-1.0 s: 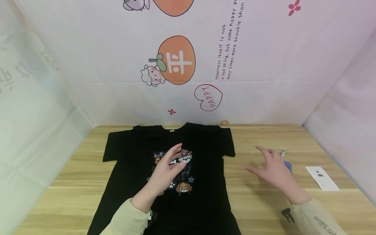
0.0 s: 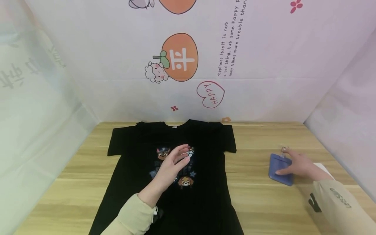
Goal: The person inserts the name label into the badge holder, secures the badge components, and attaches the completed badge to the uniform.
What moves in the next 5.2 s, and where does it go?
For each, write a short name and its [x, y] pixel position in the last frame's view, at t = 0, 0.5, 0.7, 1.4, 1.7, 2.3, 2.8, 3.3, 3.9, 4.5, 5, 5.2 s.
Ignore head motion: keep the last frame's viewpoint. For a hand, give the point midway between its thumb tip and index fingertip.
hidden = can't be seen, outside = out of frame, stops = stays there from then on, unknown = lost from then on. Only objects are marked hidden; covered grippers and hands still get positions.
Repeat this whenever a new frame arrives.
blue badge holder: [281, 170] [279, 172] [275, 173] [261, 171] [250, 165] [227, 167] [215, 167] [210, 166] [207, 167] [207, 167] stops
metal badge clip with clear strap: [284, 151] [283, 151] [280, 157] [274, 156] [266, 152] [241, 151] [231, 148] [229, 148] [226, 152] [228, 152] [229, 154] [229, 158]
left hand: [193, 152] [197, 153] [198, 153] [203, 153] [206, 155] [209, 159] [210, 160] [208, 161] [206, 161] [204, 162] stops
right hand: [285, 162] [281, 166] [279, 166] [271, 160] [260, 155] [240, 154] [228, 153] [225, 153] [228, 154] [240, 152] [240, 156] [234, 163]

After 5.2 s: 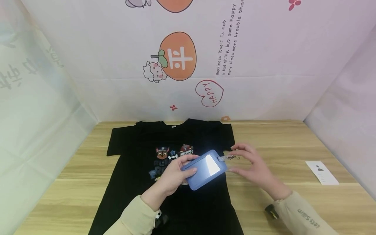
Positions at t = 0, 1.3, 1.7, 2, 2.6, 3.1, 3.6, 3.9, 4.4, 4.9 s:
blue badge holder: [204, 170] [208, 169] [207, 166] [204, 166] [199, 165] [195, 163] [193, 162] [193, 162] [193, 164] [195, 170]
metal badge clip with clear strap: [228, 157] hidden hidden [230, 174] [224, 177] [221, 171] [220, 172] [217, 169] [216, 170] [218, 167]
left hand: [202, 163] [201, 160] [200, 158] [201, 158] [195, 156] [191, 153] [189, 152] [188, 152] [188, 153] [191, 156]
right hand: [233, 162] [229, 167] [228, 164] [224, 164] [222, 162] [228, 159] [223, 166] [222, 169] [223, 173] [225, 169]

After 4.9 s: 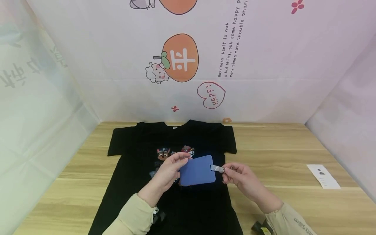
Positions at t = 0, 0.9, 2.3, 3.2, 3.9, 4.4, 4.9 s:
blue badge holder: [196, 171] [201, 167] [197, 168] [199, 163] [199, 172] stops
metal badge clip with clear strap: [219, 169] [219, 164] [207, 166] [205, 170] [205, 172] stops
left hand: [192, 157] [199, 157] [204, 160] [206, 163] [208, 169] [208, 175] [209, 174]
right hand: [226, 171] [226, 166] [213, 167] [208, 171] [209, 174] [209, 176] [210, 177]

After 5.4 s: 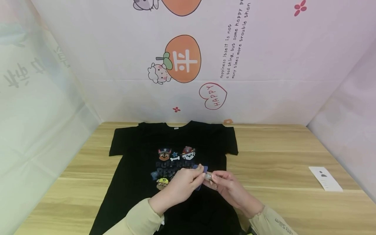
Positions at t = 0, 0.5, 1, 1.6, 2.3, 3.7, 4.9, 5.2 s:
blue badge holder: [201, 176] [197, 172] [200, 166] [197, 167] [196, 171] [193, 172] [179, 167] [176, 166]
metal badge clip with clear strap: [208, 176] [208, 171] [212, 169] [214, 169] [220, 171] [219, 170] [213, 170] [208, 176]
left hand: [210, 171] [205, 166] [205, 163] [203, 160] [196, 161] [187, 161] [174, 158] [170, 157]
right hand: [212, 177] [216, 173] [223, 173] [226, 173] [230, 173] [230, 170] [224, 166] [216, 169]

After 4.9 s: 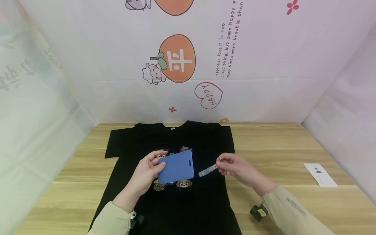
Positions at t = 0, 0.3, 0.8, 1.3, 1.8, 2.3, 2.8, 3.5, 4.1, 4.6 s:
blue badge holder: [176, 167] [173, 167] [172, 167] [173, 166] [173, 167] [174, 166] [175, 167] [178, 169] [185, 172] [192, 173]
metal badge clip with clear strap: [209, 170] [204, 176] [203, 181] [204, 180] [204, 178] [203, 177] [203, 177] [205, 175] [205, 175] hidden
left hand: [170, 158] [166, 158] [165, 158] [166, 158] [166, 158] [168, 158] [169, 158] [171, 159] [177, 160] [184, 162]
right hand: [220, 165] [213, 169] [210, 174] [209, 173] [208, 172] [207, 171] [206, 166] [212, 151] [214, 158] [213, 165]

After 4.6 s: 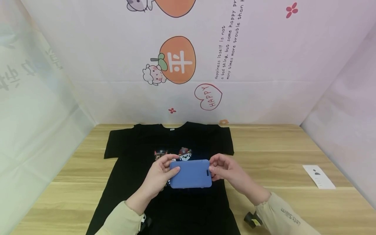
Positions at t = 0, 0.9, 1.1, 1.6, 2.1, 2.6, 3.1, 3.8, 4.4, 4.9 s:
blue badge holder: [191, 174] [197, 174] [198, 175] [197, 177] [196, 178] [197, 178] [197, 179] [197, 178] [196, 179] [193, 177]
left hand: [183, 163] [188, 165] [188, 165] [187, 167] [187, 168] [187, 169] [187, 169] [188, 169] [187, 170] [183, 168]
right hand: [213, 166] [216, 168] [217, 169] [216, 170] [216, 171] [217, 172] [217, 173] [219, 175] [219, 176] [219, 170]

